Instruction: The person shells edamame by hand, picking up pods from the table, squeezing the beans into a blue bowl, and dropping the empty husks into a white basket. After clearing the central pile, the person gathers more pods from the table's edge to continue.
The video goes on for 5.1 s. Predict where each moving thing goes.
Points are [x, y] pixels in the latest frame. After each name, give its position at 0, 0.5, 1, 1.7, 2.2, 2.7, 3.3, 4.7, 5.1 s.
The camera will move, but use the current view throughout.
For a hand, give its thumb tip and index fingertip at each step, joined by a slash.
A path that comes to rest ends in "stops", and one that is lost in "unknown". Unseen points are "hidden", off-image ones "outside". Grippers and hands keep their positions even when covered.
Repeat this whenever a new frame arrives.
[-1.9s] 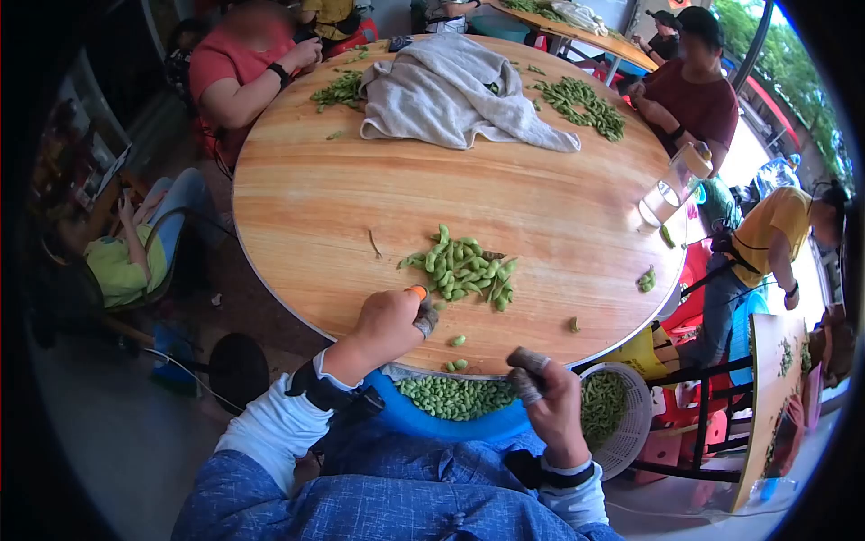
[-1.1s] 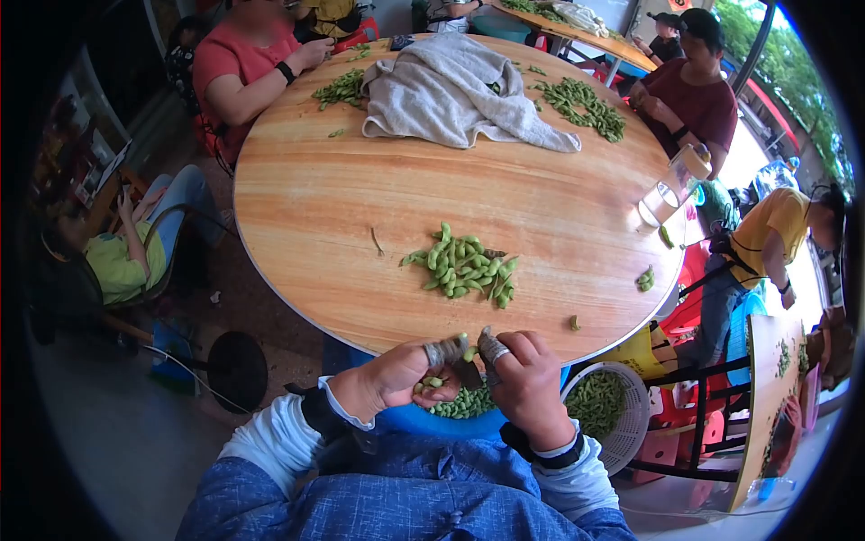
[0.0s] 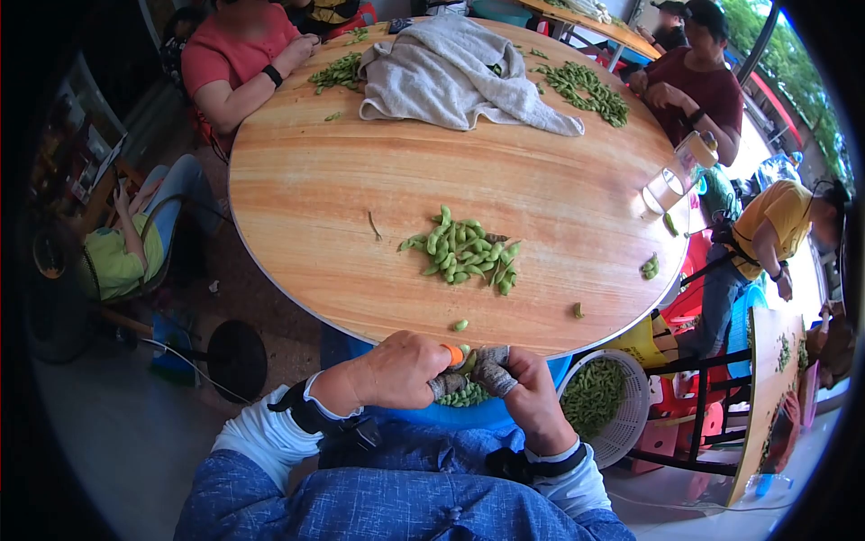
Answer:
green edamame pod: [468, 361] [470, 354] [470, 351] [471, 348] [470, 341] [476, 335] [472, 340] [476, 361] [487, 353]
left hand: [452, 386]/[443, 368] [451, 377]/[451, 352] [453, 351]/[464, 363] [460, 340]/[469, 346] [461, 341]/[469, 352] [463, 331]/[474, 343] [461, 338]/[472, 345] [470, 369]/[480, 362] [476, 352]/[491, 344]
right hand: [480, 369]/[473, 363] [480, 365]/[471, 355] [483, 366]/[473, 350] [474, 365]/[476, 349] [476, 365]/[474, 347] [485, 347]/[485, 334] [477, 358]/[479, 345] [487, 378]/[488, 363] [499, 360]/[498, 347]

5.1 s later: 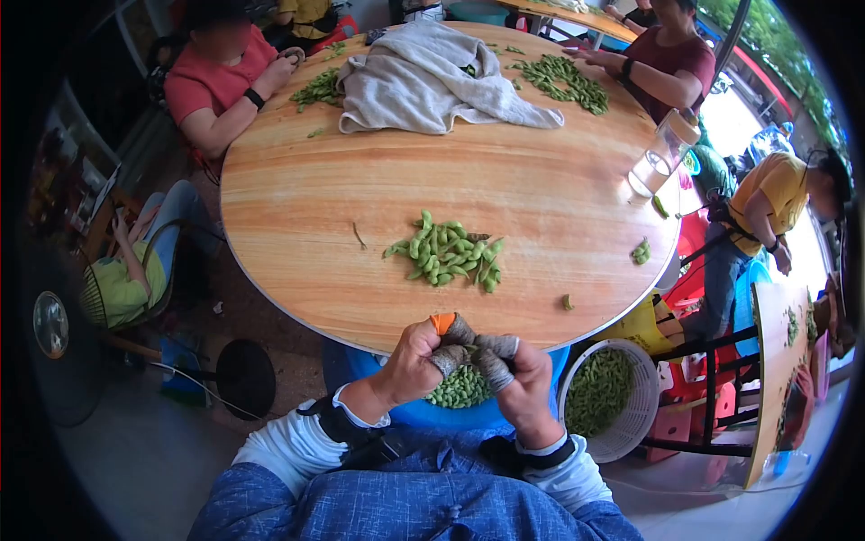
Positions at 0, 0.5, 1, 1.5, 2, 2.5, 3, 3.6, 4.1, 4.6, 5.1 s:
green edamame pod: hidden hidden hidden hidden hidden hidden hidden [456, 348] [471, 352] stops
left hand: [459, 350]/[474, 342] [453, 371]/[471, 361] [448, 274]/[444, 272] [451, 278]/[449, 268] [410, 237]/[413, 230] [425, 315]/[416, 297] [429, 307]/[424, 301] [442, 358]/[434, 347] [455, 365]/[453, 361] [459, 372]/[463, 362] [460, 381]/[460, 368]
right hand: [482, 357]/[480, 344] [639, 331]/[644, 316] [634, 349]/[638, 338] [564, 344]/[568, 330] [495, 344]/[496, 327] [503, 350]/[503, 336] [465, 360]/[468, 330] [469, 362]/[463, 350] [488, 364]/[473, 354] stops

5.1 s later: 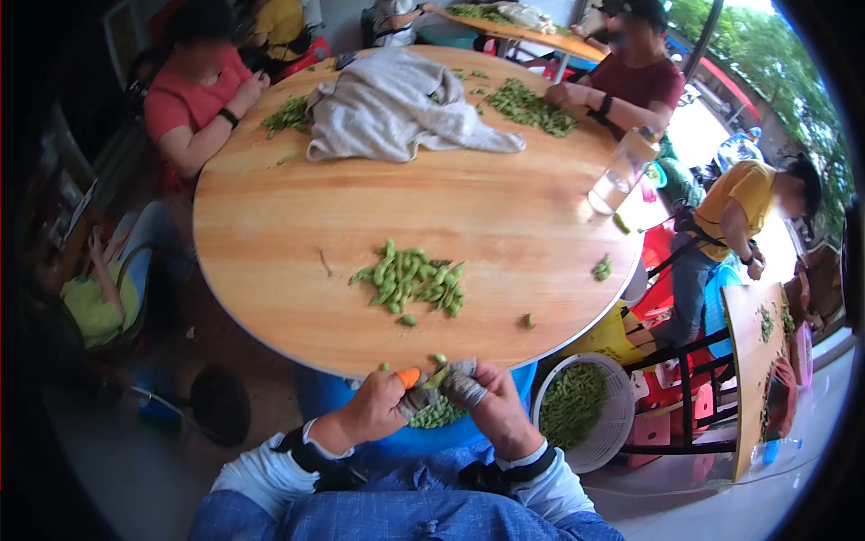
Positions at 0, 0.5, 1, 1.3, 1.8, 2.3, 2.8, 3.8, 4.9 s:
green edamame pod: [439, 376] [434, 372] [430, 371] [423, 375] [422, 368] [414, 369] [410, 374] [554, 337] [554, 337]
short green edamame pod: [407, 319] [407, 319] [407, 319] [407, 319] [407, 319] [407, 319] [407, 319] [402, 320] [432, 379]
left hand: [427, 401]/[427, 388] [411, 368]/[423, 385] [422, 383]/[420, 372] [412, 363]/[427, 368] [418, 367]/[431, 384] [410, 369]/[424, 371] [413, 379]/[422, 377] [409, 337]/[399, 330] [428, 381]/[428, 364]
right hand: [451, 381]/[441, 373] [454, 375]/[440, 360] [434, 385]/[426, 368] [434, 388]/[431, 371] [435, 383]/[431, 370] [431, 380]/[425, 365] [427, 387]/[421, 373] [452, 363]/[456, 337] [444, 387]/[438, 366]

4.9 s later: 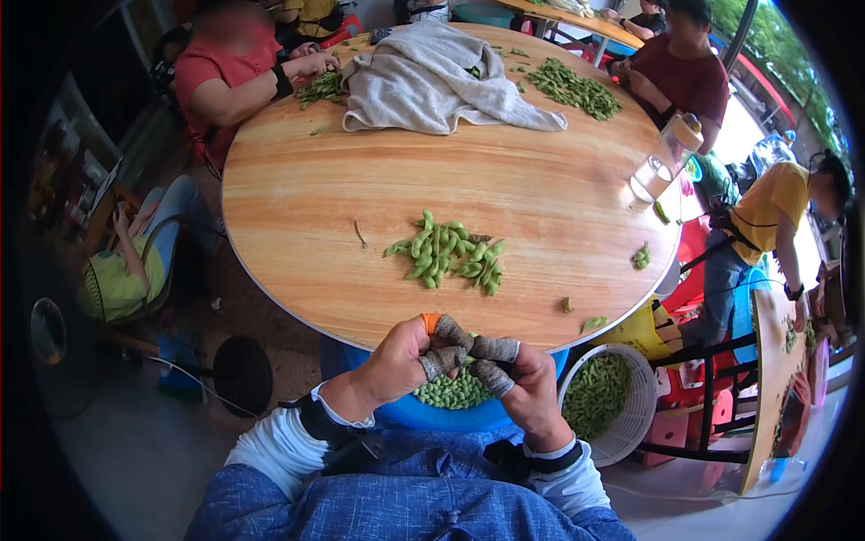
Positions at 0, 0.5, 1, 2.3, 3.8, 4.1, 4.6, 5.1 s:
short green edamame pod: [468, 360] [472, 355] [467, 362] [462, 354] [455, 382] hidden hidden hidden
left hand: [463, 362]/[464, 343] [468, 361]/[464, 343] [469, 367]/[466, 349] [459, 356]/[461, 354] [454, 383]/[460, 381] [459, 400]/[472, 377] [438, 273]/[434, 260] [408, 197]/[402, 190]
right hand: [479, 369]/[474, 346] [487, 366]/[475, 359] [479, 370]/[472, 361] [474, 367]/[470, 352] [471, 397]/[471, 386] [500, 390]/[497, 378] [600, 378]/[604, 363] [561, 363]/[562, 350]

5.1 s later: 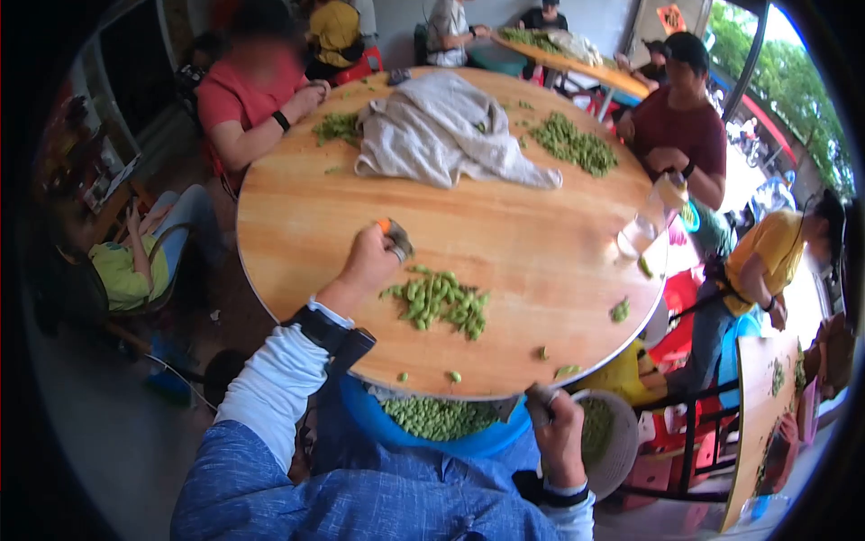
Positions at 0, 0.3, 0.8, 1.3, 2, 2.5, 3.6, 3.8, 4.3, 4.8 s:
green edamame pod: hidden hidden hidden hidden hidden hidden hidden hidden [424, 285] [479, 377]
left hand: [408, 246]/[403, 239] [377, 280]/[379, 268] [376, 288]/[377, 278] [377, 289]/[379, 279] [377, 290]/[380, 279] [377, 289]/[380, 280] [410, 317]/[413, 305] [408, 268]/[410, 258] [422, 290]/[428, 293] [467, 377]/[464, 390]
right hand: [531, 403]/[532, 392] [509, 443]/[505, 431] [454, 396]/[446, 383] [480, 369]/[458, 360] [465, 378]/[455, 366] [567, 432]/[577, 429] [621, 386]/[622, 370] [632, 405]/[629, 393] [522, 382]/[520, 365] [493, 388]/[482, 383]

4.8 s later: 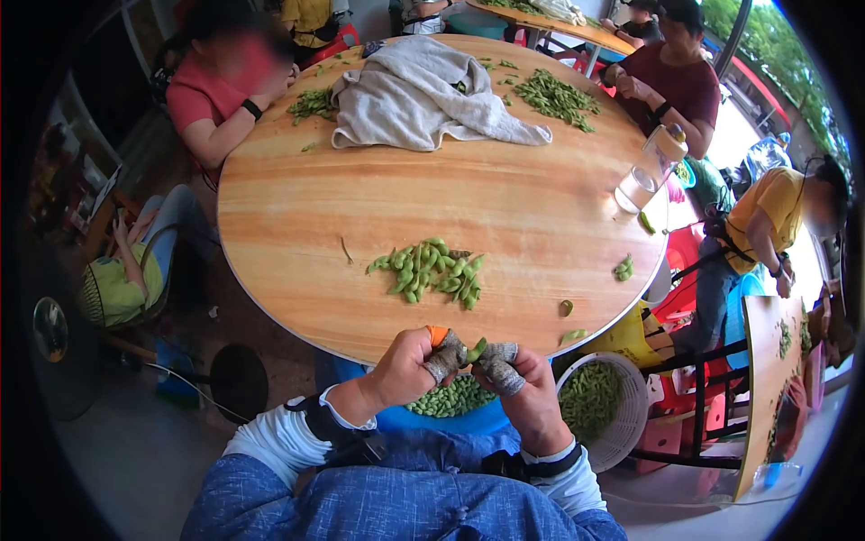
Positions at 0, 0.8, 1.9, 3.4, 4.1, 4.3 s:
green edamame pod: [476, 352] [475, 362] [468, 364] [474, 373] stops
left hand: [462, 353]/[461, 367] [455, 372]/[459, 371] [458, 374]/[458, 360] [459, 382]/[460, 377] stops
right hand: [492, 364]/[479, 357] [485, 376]/[476, 366] [478, 378]/[471, 370] [486, 378]/[474, 363] stops

